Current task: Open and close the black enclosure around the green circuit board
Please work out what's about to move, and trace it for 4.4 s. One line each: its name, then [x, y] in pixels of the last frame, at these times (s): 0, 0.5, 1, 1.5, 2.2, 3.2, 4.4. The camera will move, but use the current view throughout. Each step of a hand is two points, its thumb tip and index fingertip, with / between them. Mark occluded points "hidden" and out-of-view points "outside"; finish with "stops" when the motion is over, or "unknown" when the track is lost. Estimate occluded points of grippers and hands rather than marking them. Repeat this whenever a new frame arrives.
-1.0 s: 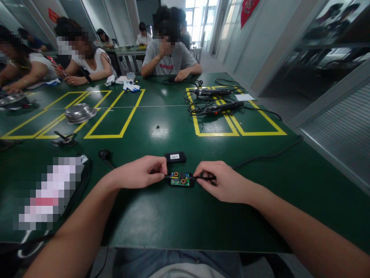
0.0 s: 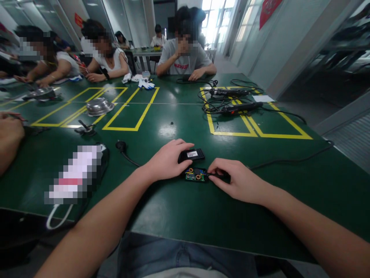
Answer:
black enclosure lid with white label: [193, 155] [196, 173] [196, 173] [200, 177] [200, 178] [189, 159] [189, 158]
left hand: [189, 161]/[195, 149] [193, 183]/[198, 173] [194, 182]/[196, 174] [202, 186]/[197, 175] [203, 188]/[197, 177] [189, 162]/[190, 153] [178, 176]/[173, 181]
right hand: [212, 177]/[211, 178] [207, 182]/[203, 175] [207, 182]/[203, 175] [208, 181]/[206, 179] [208, 184]/[205, 178] [211, 178]/[210, 177] [213, 179]/[215, 183]

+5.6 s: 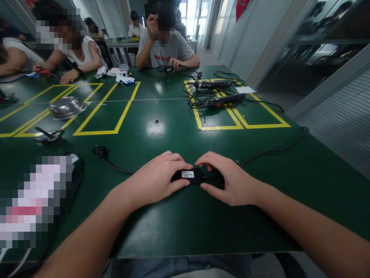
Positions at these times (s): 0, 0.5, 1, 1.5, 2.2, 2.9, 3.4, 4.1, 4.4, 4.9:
black enclosure lid with white label: [188, 175] [189, 175] [189, 176] [186, 164] [178, 159] [178, 159] [178, 159] [190, 170] [191, 175] [191, 176]
left hand: [188, 181]/[194, 174] [187, 183]/[192, 173] [186, 184]/[191, 174] [184, 172]/[188, 163] [175, 186]/[172, 182] [166, 179]/[167, 182] [174, 161]/[177, 156] [186, 179]/[194, 167] [186, 183]/[193, 174] [186, 185]/[192, 174]
right hand: [203, 183]/[196, 170] [199, 183]/[195, 173] [199, 183]/[195, 174] [202, 183]/[199, 168] [203, 178]/[203, 179] [208, 173]/[209, 179] [207, 176]/[207, 178] [208, 180]/[204, 174] [205, 188]/[198, 172] [200, 185]/[198, 176]

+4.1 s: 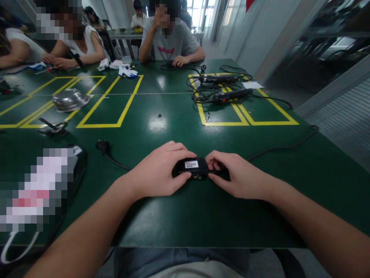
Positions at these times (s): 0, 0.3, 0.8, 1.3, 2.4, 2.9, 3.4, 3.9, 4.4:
black enclosure lid with white label: [192, 165] [193, 170] [193, 171] [192, 171] [180, 153] [181, 154] [181, 154] [182, 155] [186, 155]
left hand: [188, 174]/[196, 162] [188, 178]/[195, 169] [188, 180]/[194, 169] [187, 180]/[194, 169] [176, 159]/[177, 155] [176, 176]/[173, 177] [172, 174]/[172, 175] [176, 164]/[176, 162] [182, 161]/[187, 150]
right hand: [210, 176]/[206, 170] [207, 183]/[200, 167] [201, 180]/[200, 171] [202, 180]/[199, 171] [205, 175]/[202, 165] [207, 174]/[206, 175] [210, 173]/[208, 176] [209, 175]/[210, 174] [211, 176]/[202, 159]

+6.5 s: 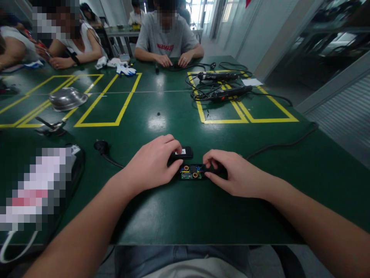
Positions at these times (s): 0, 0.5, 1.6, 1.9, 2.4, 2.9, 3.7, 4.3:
black enclosure lid with white label: [182, 153] [182, 152] [181, 151] [190, 159] [194, 170] stops
left hand: [179, 161]/[178, 157] [178, 174]/[171, 175] [177, 159]/[183, 150] [186, 167]/[192, 156] [188, 179]/[196, 169] stops
right hand: [208, 173]/[206, 170] [207, 172]/[207, 172] [208, 173]/[201, 162] [212, 178]/[199, 155] [203, 178]/[201, 170] stops

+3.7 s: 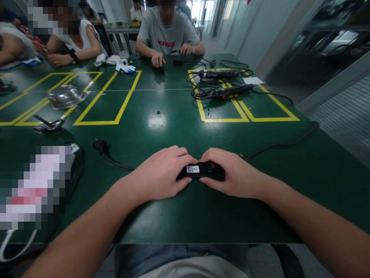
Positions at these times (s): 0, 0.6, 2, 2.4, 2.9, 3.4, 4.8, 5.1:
black enclosure lid with white label: [194, 170] [194, 171] [179, 151] [179, 151] [179, 151] [179, 151] [195, 171] [194, 171]
left hand: [188, 177]/[194, 169] [188, 178]/[194, 169] [178, 175]/[176, 177] [171, 174]/[173, 177] [170, 176]/[172, 178] [177, 156]/[182, 146] [192, 177]/[194, 170] [191, 178]/[193, 170]
right hand: [202, 178]/[200, 169] [202, 178]/[201, 170] [207, 174]/[208, 175] [211, 173]/[210, 175] [210, 172]/[210, 174] [210, 172]/[210, 174] [201, 178]/[202, 170] [200, 178]/[202, 171]

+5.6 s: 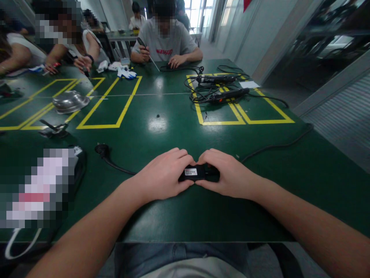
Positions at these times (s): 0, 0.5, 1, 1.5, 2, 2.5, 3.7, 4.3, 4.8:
black enclosure lid with white label: [192, 172] [185, 154] [181, 152] stops
left hand: [190, 180]/[191, 172] [185, 162]/[187, 154] [181, 169]/[175, 170] [176, 172]/[174, 172] [171, 172]/[173, 170] [168, 173]/[172, 171] [169, 170]/[171, 174] [177, 161]/[178, 160] [178, 158]/[182, 149]
right hand: [197, 179]/[199, 172] [201, 173]/[203, 161] [203, 172]/[203, 174] [203, 170]/[202, 169] [207, 166]/[205, 168] [206, 166]/[204, 169] [205, 169]/[205, 173] [206, 169]/[205, 172] [205, 172]/[200, 160]

